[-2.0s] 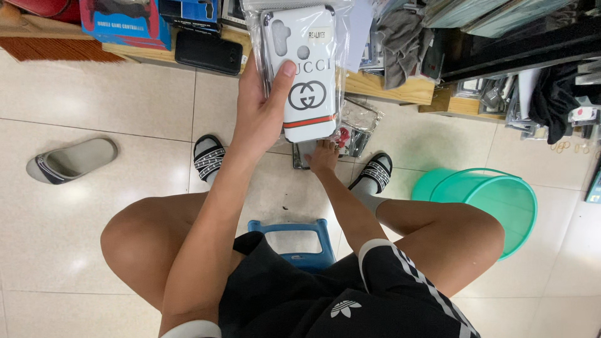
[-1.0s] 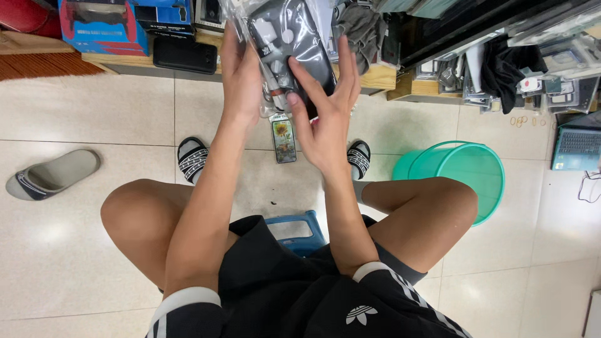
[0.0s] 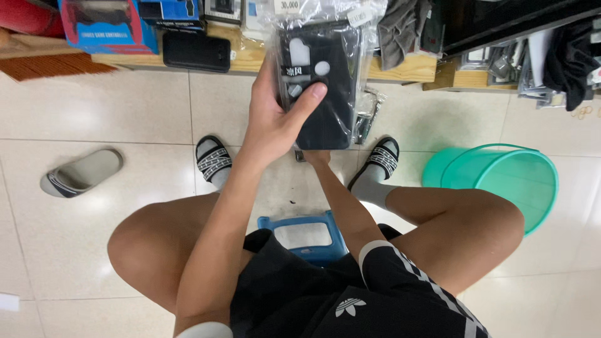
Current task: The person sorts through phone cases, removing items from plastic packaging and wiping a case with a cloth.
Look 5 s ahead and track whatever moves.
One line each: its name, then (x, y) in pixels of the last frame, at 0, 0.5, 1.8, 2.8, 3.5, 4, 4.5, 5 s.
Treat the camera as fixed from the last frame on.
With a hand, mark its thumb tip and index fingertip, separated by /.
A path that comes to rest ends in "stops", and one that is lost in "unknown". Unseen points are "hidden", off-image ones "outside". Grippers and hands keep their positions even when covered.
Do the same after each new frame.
stack of plastic-wrapped phone cases: (316, 80) (300, 69) (279, 73) (283, 81) (280, 71) (276, 70) (272, 75) (294, 92)
black phone case in plastic wrap: (319, 86) (304, 77) hidden hidden hidden hidden hidden hidden
sunflower print phone case: (301, 150) hidden (279, 73) hidden hidden hidden hidden hidden
clear phone case with small pink flowers: (368, 101) (368, 101) (368, 101) (304, 80) (282, 68) (274, 63) (275, 82) hidden
dark gray phone case in plastic wrap: hidden hidden hidden hidden hidden (336, 111) (343, 78) (298, 92)
left hand: (321, 85)/(305, 46) (305, 72)/(288, 41) (267, 58)/(252, 30) (270, 58)/(255, 38) (258, 43)/(251, 30) (264, 43)/(253, 31) (251, 49)/(242, 42) (286, 61)/(261, 45)
right hand: (319, 116)/(314, 113) (317, 119)/(317, 111) (342, 112)/(352, 89) (307, 81)/(309, 71) (307, 76)/(326, 42) (312, 128)/(321, 99) (343, 91)/(370, 79) (377, 101)/(363, 97)

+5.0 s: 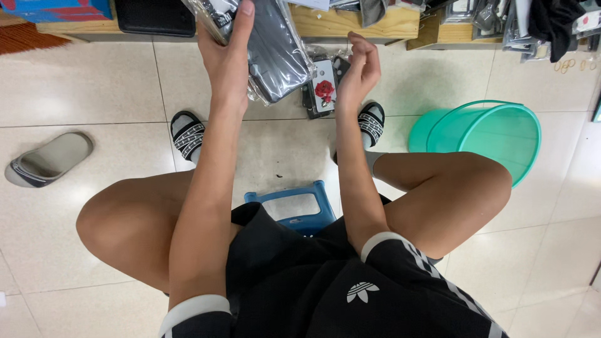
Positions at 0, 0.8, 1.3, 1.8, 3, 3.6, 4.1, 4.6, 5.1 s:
stack of plastic-wrapped phone cases: (263, 45) (273, 46) (288, 50) (268, 47) (258, 45) (275, 51) (275, 57) (262, 51) (262, 60)
dark gray phone case in plastic wrap: (268, 45) (278, 46) (297, 47) (275, 47) (266, 45) (282, 52) (281, 59) (270, 53) hidden
white phone case with red rose: (324, 86) (338, 85) (345, 46) (346, 65) (366, 66) (382, 38) (315, 91) (321, 77) (316, 68)
left hand: (248, 4)/outside (257, 2)/outside (267, 15)/(263, 3) (241, 11)/(233, 6) (235, 9)/(232, 7) (269, 32)/(251, 10) (262, 34)/(240, 16) (254, 28)/(232, 6) (248, 37)/(227, 29)
right hand: (357, 55)/(343, 52) (324, 86)/(338, 94) (330, 58)/(347, 36) (337, 63)/(341, 66) (356, 74)/(354, 71) (361, 49)/(364, 40) (313, 103)/(316, 107) (314, 88)/(315, 88) (314, 76)/(320, 65)

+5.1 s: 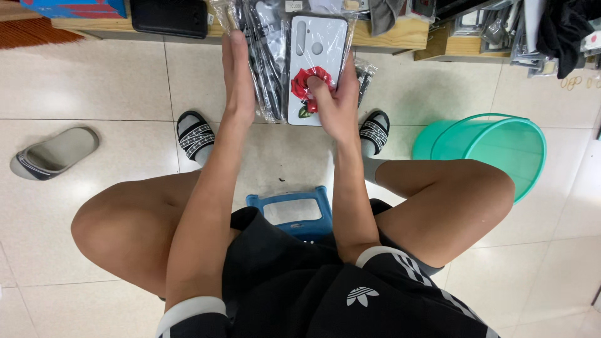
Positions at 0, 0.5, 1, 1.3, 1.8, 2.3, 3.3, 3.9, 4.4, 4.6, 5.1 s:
stack of plastic-wrapped phone cases: (263, 62) (342, 37) (306, 29) (314, 3) outside outside (255, 131) (256, 181) (254, 98) (272, 102) (259, 87)
white phone case with red rose: (316, 70) (308, 68) (266, 53) (273, 52) (281, 50) (289, 52) (275, 58) hidden hidden hidden hidden
bunch of black phone cases in plastic wrap: (362, 83) (362, 83) (362, 83) (347, 80) (347, 77) (344, 82) (362, 83) (282, 131) (267, 90) hidden hidden
left hand: (250, 38)/(231, 30) (282, 53)/(271, 31) (258, 37)/(251, 27) (260, 38)/(252, 24) (269, 32)/(259, 15) (277, 36)/(266, 19) (260, 48)/(237, 19) (254, 77)/(279, 55) (274, 77)/(242, 74) (266, 63)/(226, 63) (329, 67)/(298, 41)
right hand: (314, 79)/(320, 68) (313, 70)/(328, 34) (355, 41)/(336, 29) (327, 83)/(342, 94) (337, 82)/(345, 88) (337, 90)/(358, 96) (360, 82)/(361, 70) (298, 104)/(312, 67) (271, 111)/(289, 65) (282, 125)/(285, 84) (283, 88)/(298, 59)

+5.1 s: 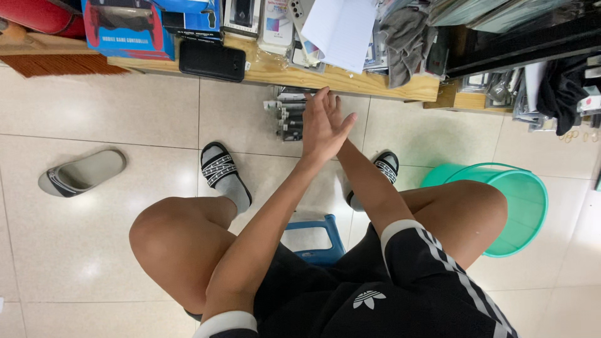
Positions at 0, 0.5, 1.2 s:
white paper sheets: (340, 32) (340, 32) (356, 34)
left hand: (356, 117)/(327, 91) (360, 121)/(342, 99) (358, 117)/(343, 97)
right hand: (304, 126)/(321, 103) (321, 65)/(368, 47) (362, 53)/(366, 63)

